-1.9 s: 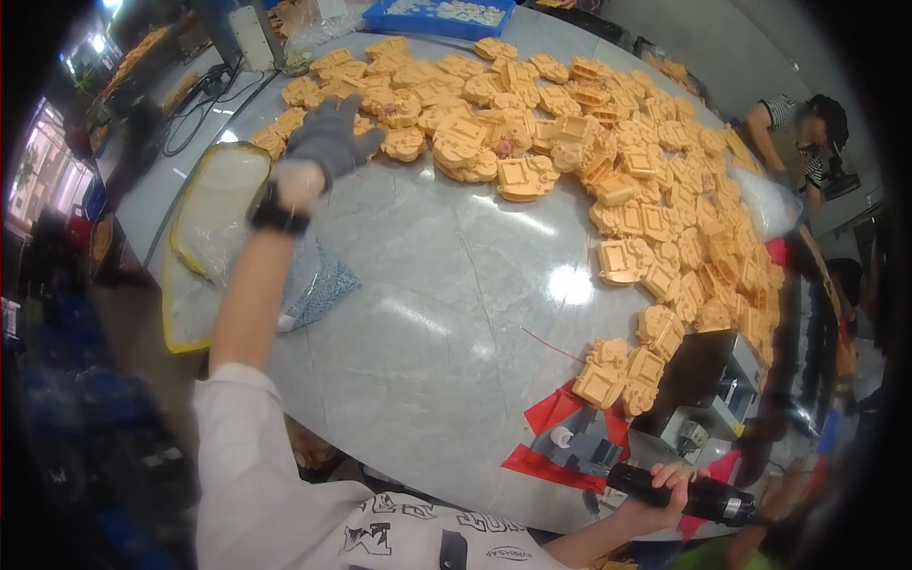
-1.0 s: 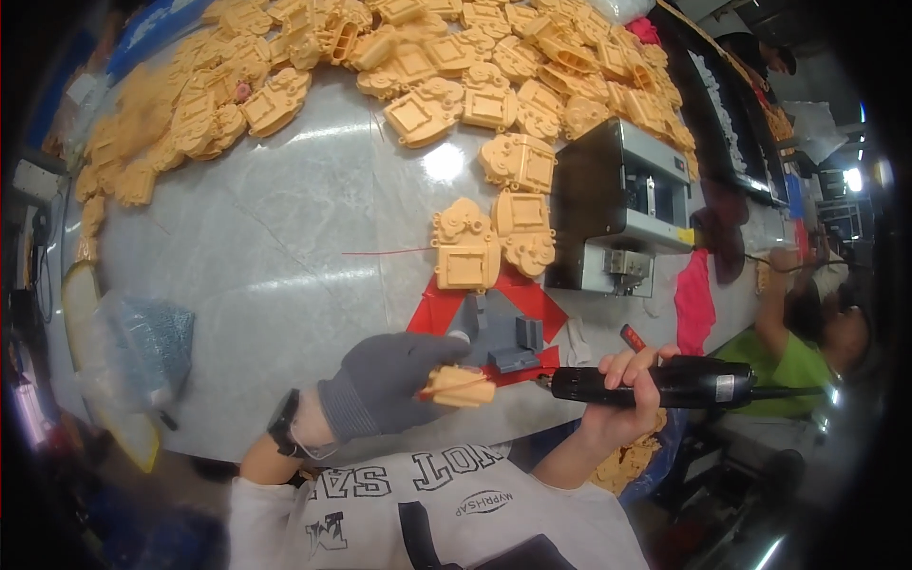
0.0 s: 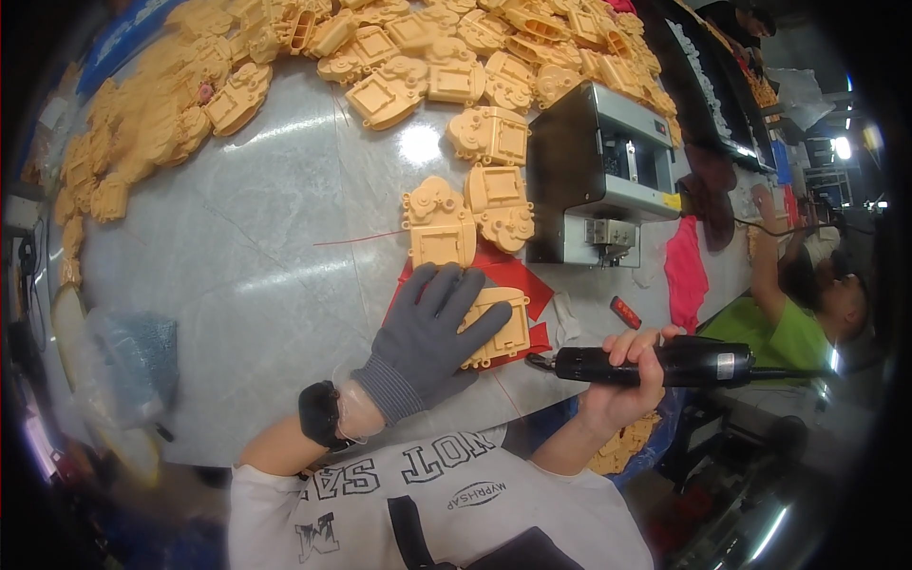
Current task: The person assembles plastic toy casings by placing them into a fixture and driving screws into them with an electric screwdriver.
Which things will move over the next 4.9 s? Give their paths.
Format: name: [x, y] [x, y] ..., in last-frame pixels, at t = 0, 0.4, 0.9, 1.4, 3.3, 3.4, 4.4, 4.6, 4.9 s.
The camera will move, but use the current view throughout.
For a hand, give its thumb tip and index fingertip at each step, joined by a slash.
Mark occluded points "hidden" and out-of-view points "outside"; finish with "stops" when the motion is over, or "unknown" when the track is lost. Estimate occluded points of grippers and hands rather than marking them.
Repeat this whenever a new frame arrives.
black electric screwdriver: [656, 363] [658, 363] [728, 291] [716, 264] [626, 383] [624, 383] [613, 392] [611, 389] [607, 385]
left hand: [471, 369]/[502, 309] [470, 358]/[496, 304] [472, 365]/[505, 323] [520, 408]/[510, 321] [373, 344]/[362, 363] [373, 343]/[361, 363] [399, 349]/[401, 337] [395, 345]/[397, 333] [392, 342]/[395, 331]
right hand: [646, 355]/[667, 323] [651, 353]/[674, 322] [714, 258]/[740, 236] [693, 231]/[717, 213] [564, 368]/[623, 340] [563, 367]/[621, 340] [555, 391]/[618, 345] [560, 392]/[619, 348] [561, 395]/[618, 348]

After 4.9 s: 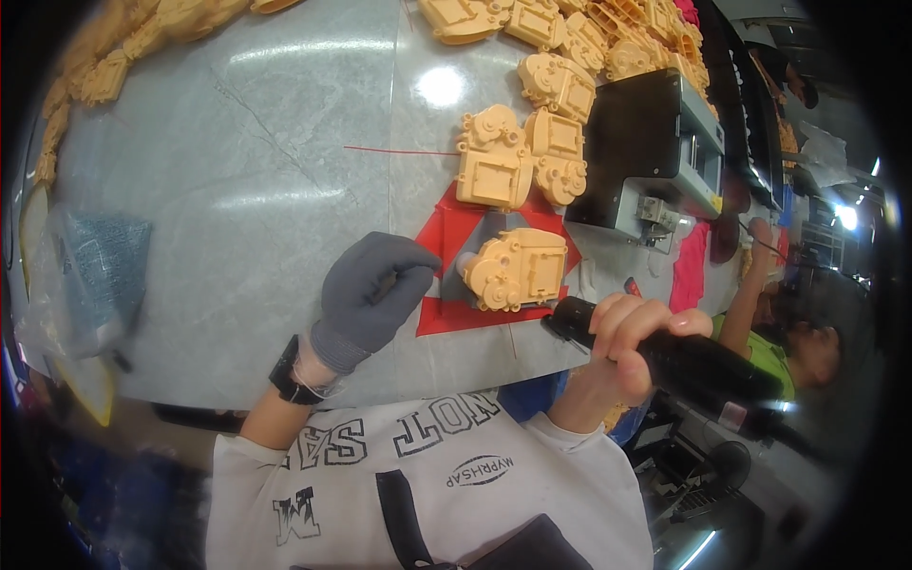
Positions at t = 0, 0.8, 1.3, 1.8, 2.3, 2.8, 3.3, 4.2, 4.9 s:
black electric screwdriver: [670, 359] [736, 362] [725, 338] [654, 399] [635, 400] [629, 393] [758, 332] [705, 316] [693, 283]
right hand: [622, 362]/[684, 324] [728, 351]/[770, 323] [715, 322]/[753, 295] [591, 403]/[667, 360] [543, 371]/[631, 350] [536, 364]/[619, 350] [752, 292]/[778, 283] [640, 277]/[718, 242] [617, 238]/[692, 211]

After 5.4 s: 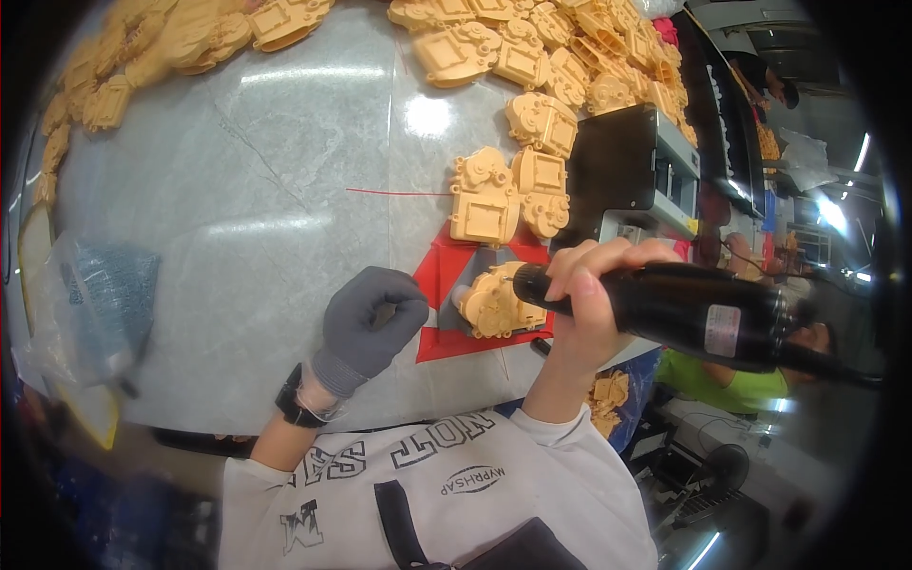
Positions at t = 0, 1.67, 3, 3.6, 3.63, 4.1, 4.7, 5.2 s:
black electric screwdriver: [653, 301] [643, 325] [623, 349] [632, 356] [632, 357] [624, 350] [634, 357] [633, 356]
tan plastic toy casing: hidden [108, 107] [417, 287] [474, 318] [471, 315] [465, 349] [493, 380] [517, 295]
left hand: [413, 311]/[413, 300] [132, 472]/[119, 464] [412, 305]/[422, 259] [446, 308]/[485, 307] [441, 298]/[478, 293] [470, 340]/[458, 288] [518, 319]/[507, 304] [537, 280]/[519, 219]
right hand: [574, 270]/[637, 245] [647, 315]/[655, 284] [617, 345]/[630, 311] [626, 352]/[642, 321] [625, 351]/[642, 322] [618, 346]/[633, 313] [630, 350]/[643, 321] [631, 349]/[644, 323]

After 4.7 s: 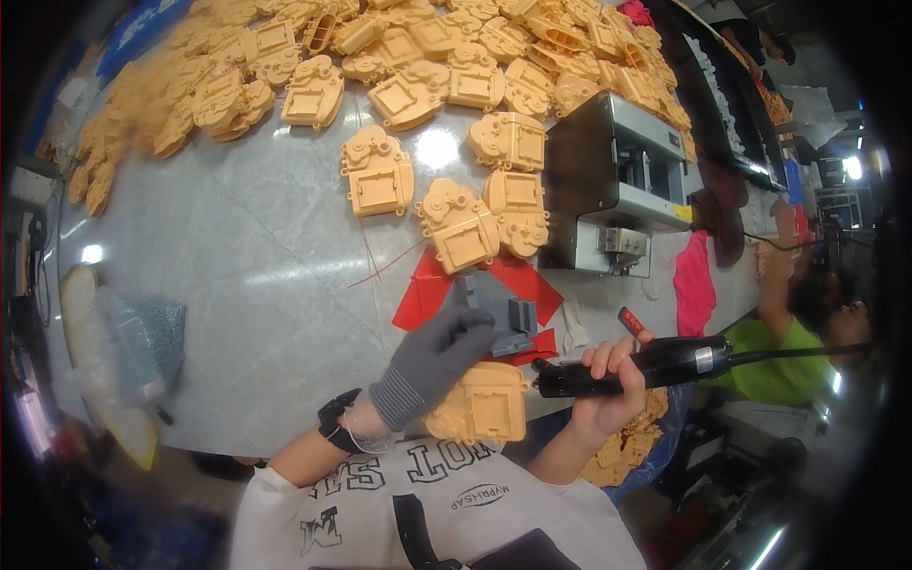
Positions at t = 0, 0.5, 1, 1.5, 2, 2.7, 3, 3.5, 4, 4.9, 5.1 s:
black electric screwdriver: [634, 369] [634, 369] [639, 368] [709, 360] [720, 277] [637, 397] [632, 396] [627, 388] [724, 267] [574, 420] [561, 424]
tan plastic toy casing: [477, 403] [491, 319] stops
left hand: [496, 342]/[493, 328] [511, 301]/[484, 243] [485, 356]/[499, 291] [483, 367]/[505, 300] [478, 370]/[470, 294] [462, 371]/[465, 319] stops
right hand: [628, 363]/[643, 329] [630, 361]/[645, 331] [634, 361]/[649, 332] [714, 341]/[734, 319] [695, 254]/[722, 235] [586, 391]/[642, 353] [579, 390]/[633, 353] [561, 385]/[617, 351] [705, 247]/[730, 224] [500, 407]/[557, 379] [488, 405]/[541, 383]

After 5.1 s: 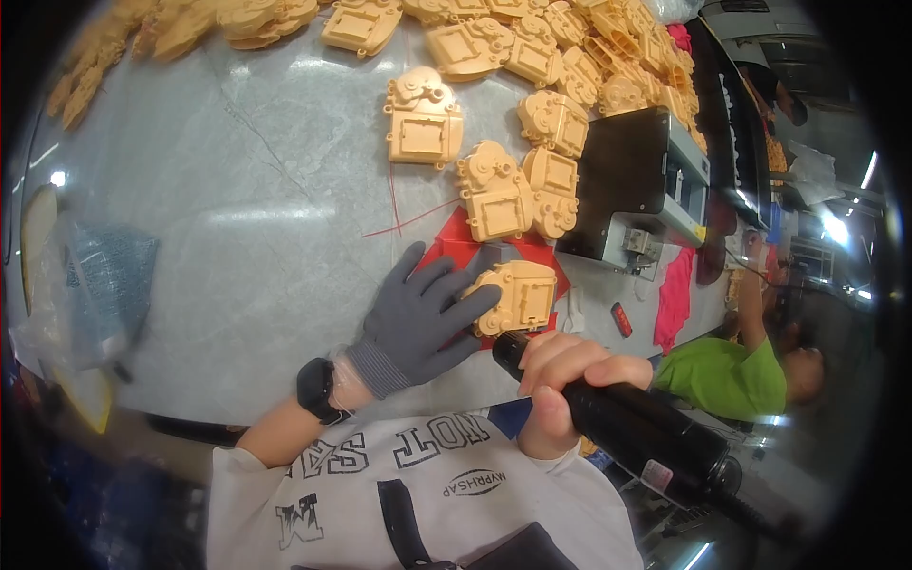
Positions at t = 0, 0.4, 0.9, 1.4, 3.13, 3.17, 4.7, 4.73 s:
black electric screwdriver: [613, 409] [608, 408] [738, 307] [682, 362] [664, 292] [679, 309] [657, 372] [662, 386]
tan plastic toy casing: [423, 118] [423, 118] [423, 118] [423, 118] [423, 118] [423, 118] [405, 110] [410, 105]
left hand: [472, 343]/[489, 289] [469, 344]/[489, 288] [475, 340]/[486, 286] [472, 343]/[481, 290] [461, 328]/[470, 269] [472, 329]/[478, 267] [394, 141]/[455, 110] [393, 147]/[448, 123]
right hand: [533, 386]/[599, 369] [525, 388]/[592, 370] [726, 275]/[749, 269] [662, 357]/[713, 320] [617, 270]/[670, 235] [650, 293]/[696, 256] [682, 390]/[688, 338] [681, 402]/[689, 348]

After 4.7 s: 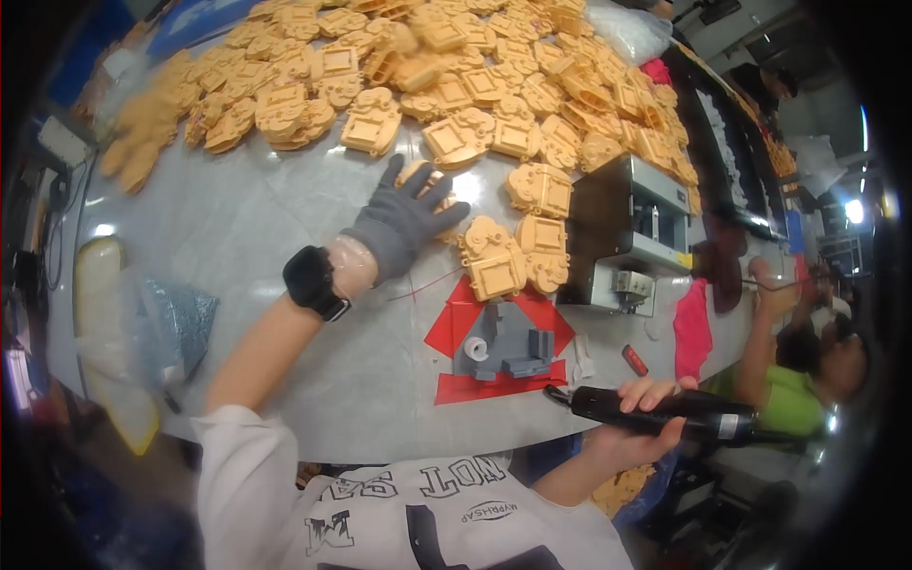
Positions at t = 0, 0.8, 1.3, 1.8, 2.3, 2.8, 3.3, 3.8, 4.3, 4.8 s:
black electric screwdriver: [663, 415] [656, 399] [681, 396] [722, 320] [653, 412] [643, 409] [636, 403] [735, 350] [689, 390] [606, 433]
tan plastic toy casing: [429, 192] [508, 370] [521, 350] stops
left hand: [417, 229]/[460, 206] [503, 406]/[521, 338] [518, 382]/[537, 317] [498, 399]/[509, 344] [493, 388]/[501, 341] stops
right hand: [681, 427]/[688, 376] [678, 400]/[671, 368] [708, 396]/[702, 361] [731, 299]/[732, 282] [651, 456]/[667, 382] [639, 452]/[652, 383] [624, 447]/[635, 376] [758, 348]/[753, 308] [712, 420]/[709, 359] [586, 490]/[601, 406]

